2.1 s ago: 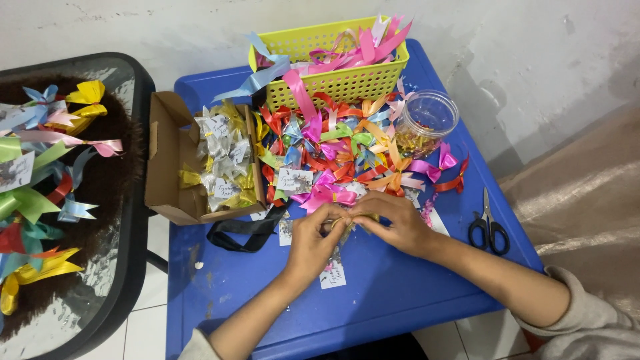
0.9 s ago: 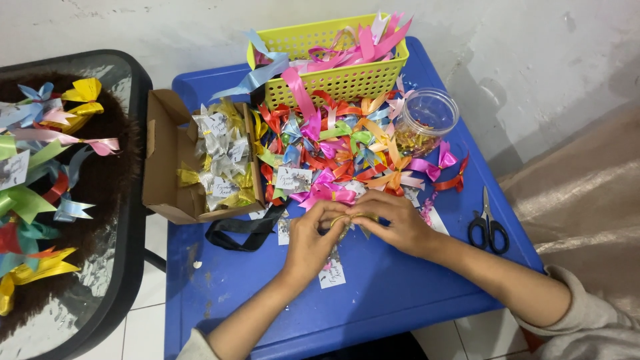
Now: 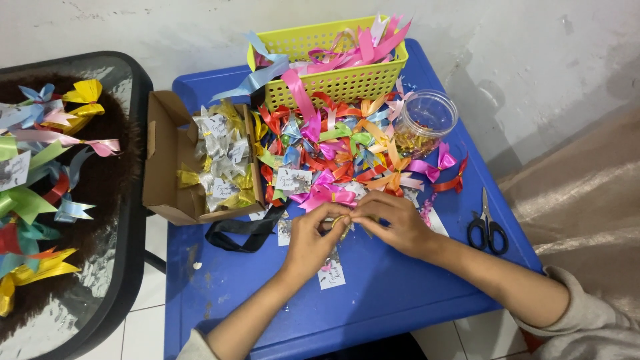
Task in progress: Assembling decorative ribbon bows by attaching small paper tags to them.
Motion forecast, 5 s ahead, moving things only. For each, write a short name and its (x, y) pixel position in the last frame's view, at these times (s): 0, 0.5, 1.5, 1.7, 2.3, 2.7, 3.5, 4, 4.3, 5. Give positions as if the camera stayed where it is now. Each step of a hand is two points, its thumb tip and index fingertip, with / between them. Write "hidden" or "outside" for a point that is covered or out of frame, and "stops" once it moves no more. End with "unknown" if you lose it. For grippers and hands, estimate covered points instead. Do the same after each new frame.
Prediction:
yellow ribbon bow: (346, 218) (348, 219) (350, 220) (352, 220) (334, 202) (333, 201) (333, 201) (340, 207) (345, 213) (351, 216)
small printed paper tag: hidden hidden hidden hidden hidden hidden hidden (370, 167) (378, 180) (359, 200)
left hand: (350, 220)/(351, 212) (352, 224)/(352, 214) (355, 223)/(349, 215) (354, 226)/(351, 214) (330, 206)/(327, 199) (326, 204)/(323, 197) (327, 204)/(325, 196) (335, 209)/(335, 199) (343, 215)/(346, 206) (348, 220)/(344, 214)
right hand: (353, 215)/(352, 215) (354, 217)/(351, 214) (352, 220)/(349, 218) (352, 221)/(351, 214) (368, 198)/(367, 192) (351, 217)/(355, 207) (362, 201)/(360, 199) (380, 184)/(379, 178) (377, 184)/(381, 170) (368, 198)/(359, 192)

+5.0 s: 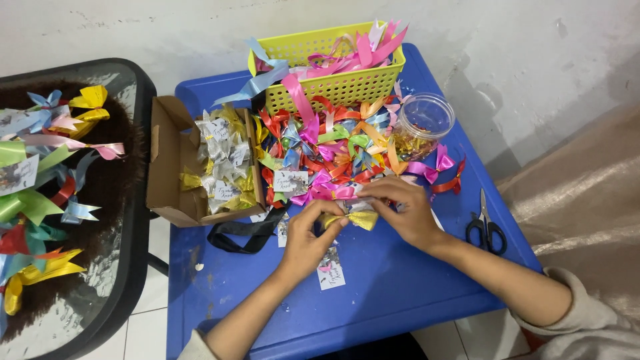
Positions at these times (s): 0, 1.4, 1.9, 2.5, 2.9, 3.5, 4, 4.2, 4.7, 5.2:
small printed paper tag: (358, 201) (349, 206) (358, 217) (357, 227) (360, 231) (360, 240) (360, 233) (360, 233) (359, 240) (351, 227)
left hand: (347, 220)/(343, 215) (348, 219)/(336, 218) (348, 221)/(336, 210) (349, 218)/(349, 216) (350, 221)/(352, 220) (350, 221)/(352, 219) (353, 223)/(354, 223) (352, 222)/(354, 225) (353, 227)/(353, 224) (342, 212)/(345, 204)
right hand: (367, 199)/(358, 193) (358, 208)/(351, 206) (360, 222)/(355, 196) (353, 219)/(347, 208) (352, 220)/(346, 215) (357, 233)/(351, 229) (355, 223)/(357, 217) (355, 221)/(354, 220) (355, 228)/(357, 230) (352, 229)/(343, 208)

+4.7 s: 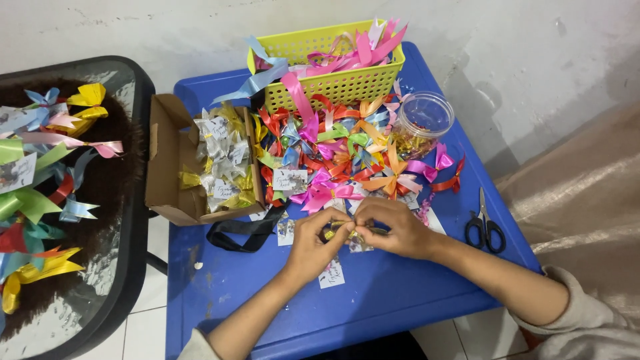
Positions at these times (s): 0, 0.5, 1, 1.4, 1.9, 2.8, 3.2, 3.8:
yellow ribbon bow: (349, 227) (346, 216) (359, 226) (347, 216) (346, 193) (212, 190) (208, 194) (214, 193)
small printed paper tag: (359, 239) (351, 226) (363, 223) (356, 226) (362, 208) (229, 190) hidden hidden
left hand: (353, 226)/(353, 224) (342, 212)/(345, 204) (357, 227)/(357, 225) (346, 218)/(345, 217) (346, 214)/(330, 191) (333, 218)/(338, 244) stops
right hand: (355, 228)/(357, 229) (352, 228)/(343, 207) (367, 208)/(355, 207) (366, 219)/(353, 199) (368, 193)/(374, 178) (236, 186)/(232, 183) (210, 207)/(203, 195) (219, 227)/(228, 214)

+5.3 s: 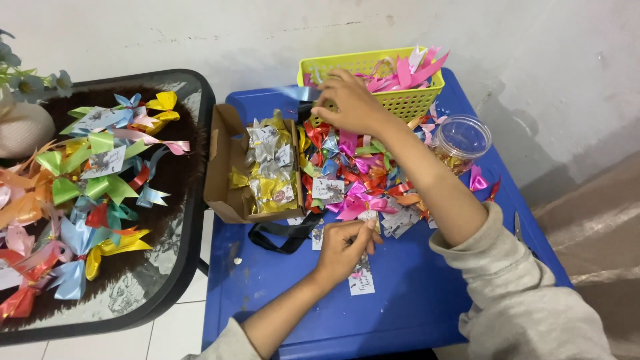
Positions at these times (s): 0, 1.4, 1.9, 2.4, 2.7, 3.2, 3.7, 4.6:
light blue ribbon strip: (300, 93) (384, 228) (400, 209) (402, 194) (396, 198) (376, 206) (378, 217) (378, 219)
left hand: (373, 221)/(374, 252) (381, 232)/(375, 235) (371, 227)/(368, 234) (365, 221)/(365, 223) (379, 242)/(375, 232) (369, 218)/(369, 215) (375, 223)/(375, 228) (379, 229)/(374, 217)
right hand: (311, 113)/(316, 111) (389, 233)/(378, 206) (411, 190)/(405, 177) (430, 168)/(432, 172) (425, 175)/(421, 164) (389, 222)/(393, 215) (383, 227)/(395, 222) (382, 227)/(385, 221)

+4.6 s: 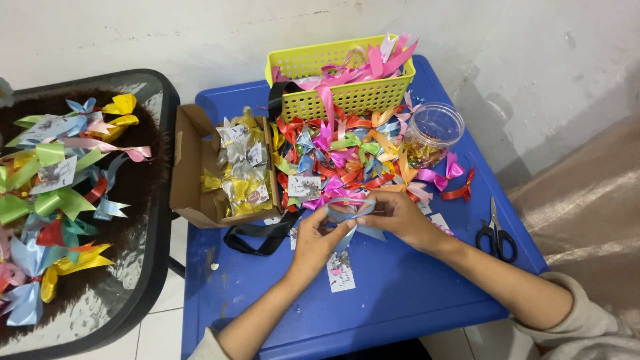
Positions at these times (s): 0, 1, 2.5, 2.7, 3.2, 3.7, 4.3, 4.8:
light blue ribbon strip: (352, 214) (356, 219) (357, 230) (362, 226) (357, 220) (354, 212) stops
left hand: (354, 224)/(349, 212) (354, 222)/(351, 217) (361, 232)/(361, 230) (360, 231)/(359, 228) (354, 221)/(353, 215) (345, 214)/(346, 212) (349, 222)/(347, 217) (357, 225)/(351, 210)
right hand: (356, 222)/(359, 216) (359, 215)/(353, 213) (355, 229)/(370, 229) (363, 199)/(362, 214) (357, 221)/(363, 217) (362, 211)/(361, 205) (358, 220)/(361, 212) (360, 217)/(358, 211)

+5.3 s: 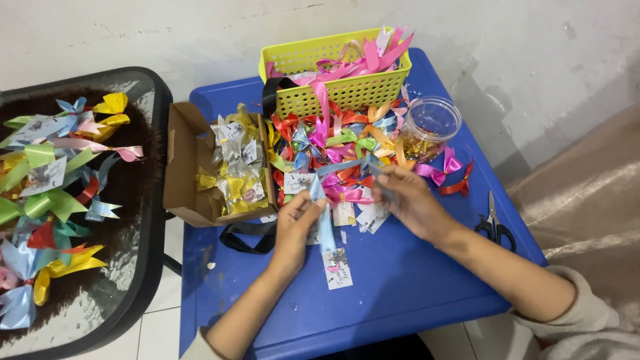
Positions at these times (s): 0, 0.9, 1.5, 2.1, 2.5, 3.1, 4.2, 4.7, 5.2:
light blue ribbon strip: (338, 172) (330, 180) (349, 157) (355, 190) (373, 208) (355, 210) (352, 217) stops
left hand: (321, 204)/(325, 203) (279, 197)/(282, 196) (298, 192)/(298, 185) (355, 236)/(352, 218) (360, 234)/(357, 218) (341, 217)/(340, 213) (354, 225)/(350, 214) (353, 228)/(350, 220) (355, 229)/(353, 221)
right hand: (380, 180)/(377, 175) (407, 154)/(404, 147) (379, 198)/(370, 190) (360, 226)/(361, 222) (361, 226)/(358, 222) (371, 205)/(367, 201) (358, 222)/(359, 212) (358, 221)/(356, 216) (355, 219)/(353, 214)

